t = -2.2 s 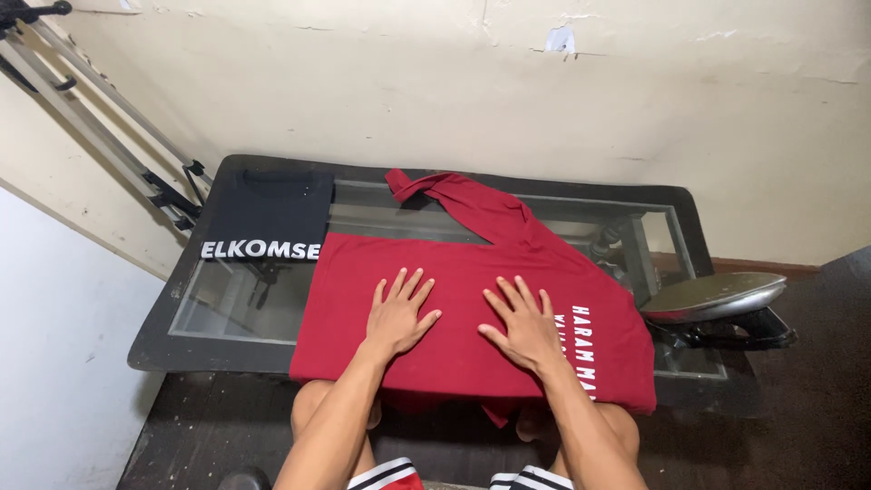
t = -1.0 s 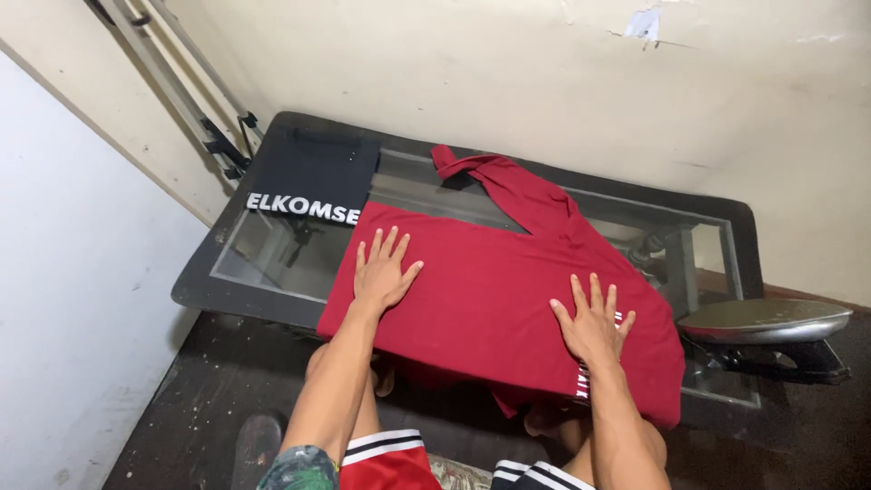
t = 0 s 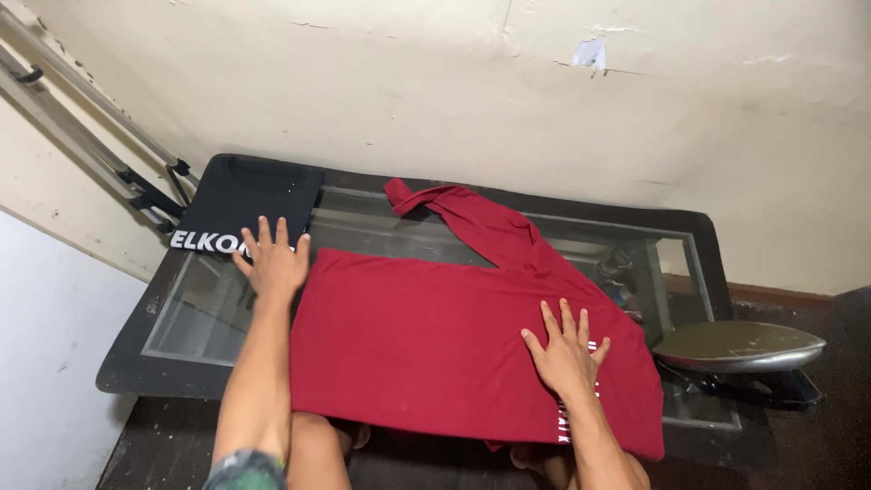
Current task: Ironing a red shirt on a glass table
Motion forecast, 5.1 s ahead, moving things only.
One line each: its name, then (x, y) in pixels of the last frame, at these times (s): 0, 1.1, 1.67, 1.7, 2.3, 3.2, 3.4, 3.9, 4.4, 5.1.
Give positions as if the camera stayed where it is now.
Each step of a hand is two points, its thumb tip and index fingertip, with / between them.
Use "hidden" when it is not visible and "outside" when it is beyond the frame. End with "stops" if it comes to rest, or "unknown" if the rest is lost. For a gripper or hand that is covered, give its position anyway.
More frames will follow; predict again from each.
black and silver iron: (739, 358) (739, 358) (739, 358) (739, 358) (739, 358) (466, 342) (452, 339) (453, 336) (424, 308) (452, 343)
left hand: (305, 237)/(282, 222) (397, 330)/(386, 298) (393, 324)/(383, 295) (393, 324)/(382, 295) (388, 322)/(376, 291) (389, 322)/(378, 294) (389, 322)/(378, 294) (378, 308)/(364, 282) (376, 306)/(364, 281) (389, 307)/(383, 278)
right hand: (526, 332)/(544, 307) (509, 345)/(520, 316) (662, 354)/(662, 343) (691, 362)/(692, 349) (798, 417)/(771, 405) (473, 323)/(483, 313) (457, 328)/(468, 317) (470, 331)/(471, 311) (432, 300)/(435, 282) (463, 339)/(468, 318)

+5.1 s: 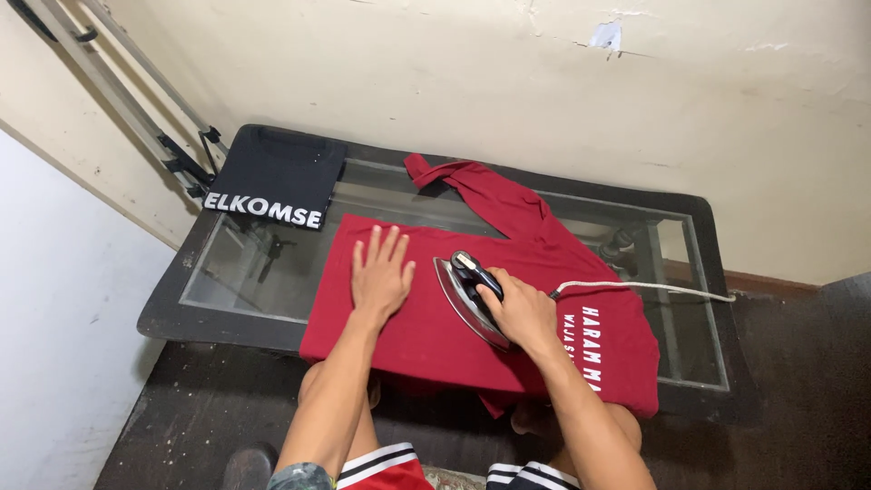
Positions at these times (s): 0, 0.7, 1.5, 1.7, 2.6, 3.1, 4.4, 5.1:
black and silver iron: (471, 295) (456, 258) (494, 293) (496, 291) (491, 279) (489, 275) (556, 297) (580, 303)
left hand: (411, 265)/(406, 238) (429, 270)/(418, 244) (431, 271)/(418, 245) (430, 271)/(418, 246) (442, 282)/(436, 256) (442, 281)/(435, 256) (435, 275)/(424, 249) (435, 276)/(424, 250)
right hand: (483, 290)/(487, 273) (465, 251)/(472, 240) (502, 287)/(506, 273) (502, 285)/(506, 273) (496, 270)/(499, 260) (492, 264)/(496, 254) (570, 295)/(575, 277) (599, 300)/(606, 287)

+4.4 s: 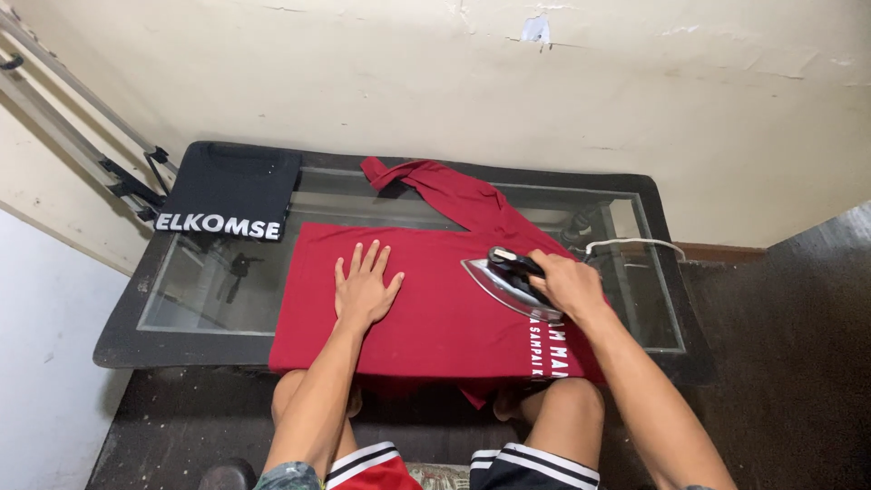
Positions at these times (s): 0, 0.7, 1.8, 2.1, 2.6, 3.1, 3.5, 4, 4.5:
black and silver iron: (513, 282) (539, 285) (479, 265) (519, 274) (448, 270) (372, 252) (352, 244) (364, 250) (472, 268)
left hand: (400, 274)/(387, 251) (400, 276)/(388, 252) (360, 266)/(347, 245) (359, 266)/(347, 246) (345, 255)/(339, 237) (319, 242)/(314, 228) (315, 244)/(312, 227) (315, 248)/(311, 228) (326, 244)/(312, 229)
right hand: (531, 279)/(534, 263) (558, 282)/(564, 268) (497, 263)/(494, 241) (541, 271)/(538, 252) (462, 264)/(459, 246) (378, 246)/(386, 233) (355, 236)/(364, 223) (382, 246)/(387, 232) (494, 265)/(495, 251)

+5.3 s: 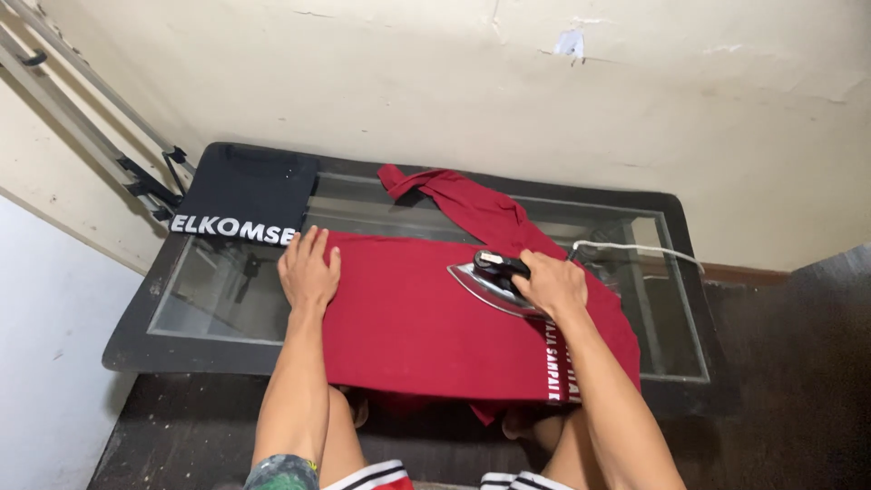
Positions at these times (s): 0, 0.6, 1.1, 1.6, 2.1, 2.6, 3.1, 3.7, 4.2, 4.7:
black and silver iron: (497, 282) (497, 284) (489, 286) (434, 281) (370, 270) (361, 276) (364, 277) (361, 283) (358, 293) (357, 310)
left hand: (334, 251)/(325, 233) (337, 289)/(325, 267) (322, 296)/(316, 273) (303, 293)/(313, 271) (313, 294)/(316, 275) stops
right hand: (515, 277)/(527, 270) (513, 278)/(527, 272) (505, 280)/(515, 273) (448, 274)/(450, 260) (381, 265)/(388, 252) (375, 269)/(384, 258) (376, 272)/(389, 261) (375, 277)/(382, 260) (374, 289)/(384, 274) (374, 304)/(380, 287)

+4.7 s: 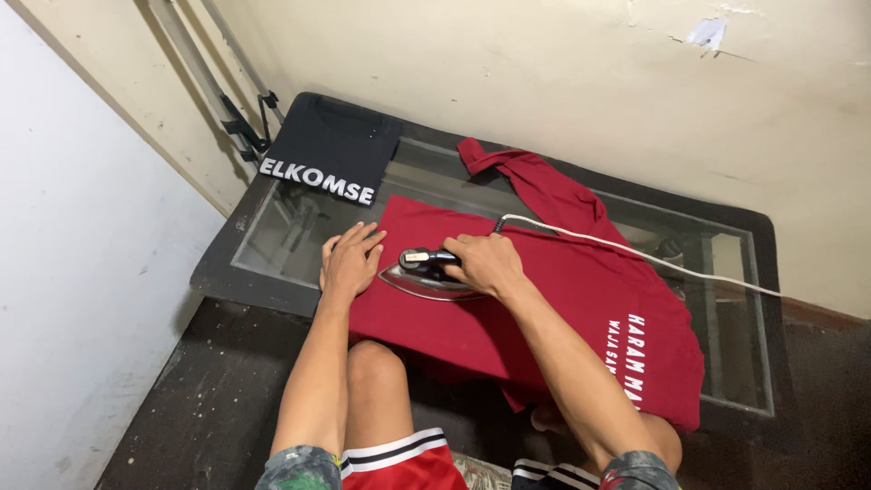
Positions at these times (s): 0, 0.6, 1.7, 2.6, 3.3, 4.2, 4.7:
black and silver iron: (429, 274) (451, 294) (489, 268) (471, 239) (584, 279) stops
left hand: (379, 247)/(385, 233) (380, 246)/(386, 233) (379, 247)/(386, 233) (387, 248)/(386, 233) (386, 247)/(384, 232) (483, 291)/(476, 258) (445, 227)/(428, 206)
right hand: (446, 271)/(454, 255) (471, 291)/(478, 277) (503, 262)/(505, 245) (482, 231)/(485, 211) (601, 276)/(608, 259) (605, 278)/(610, 266) (605, 278)/(612, 267)

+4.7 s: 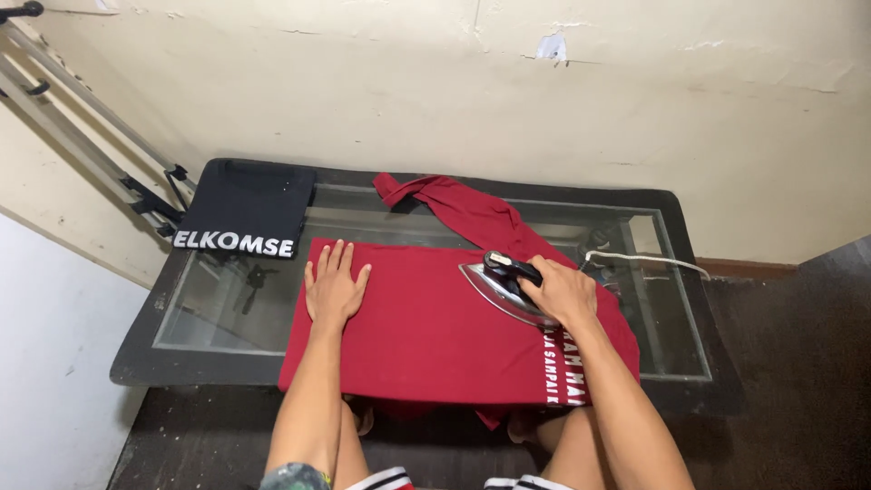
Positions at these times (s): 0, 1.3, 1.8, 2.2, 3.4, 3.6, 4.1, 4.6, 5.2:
black and silver iron: (508, 287) (472, 301) (474, 337) (522, 324) (520, 322) (497, 319) (419, 325) (483, 333) (471, 319)
left hand: (369, 266)/(351, 248) (395, 287)/(387, 265) (401, 290)/(388, 265) (402, 291)/(388, 265) (374, 327)/(362, 293) (375, 323)/(361, 289) (360, 311)/(357, 285) (367, 314)/(356, 286) (353, 307)/(344, 281)
right hand: (525, 284)/(531, 271) (485, 296)/(497, 287) (497, 333)/(502, 320) (543, 317)/(552, 308) (541, 315)/(550, 305) (516, 312)/(527, 303) (441, 318)/(445, 307) (506, 326)/(510, 316) (491, 314)/(500, 304)

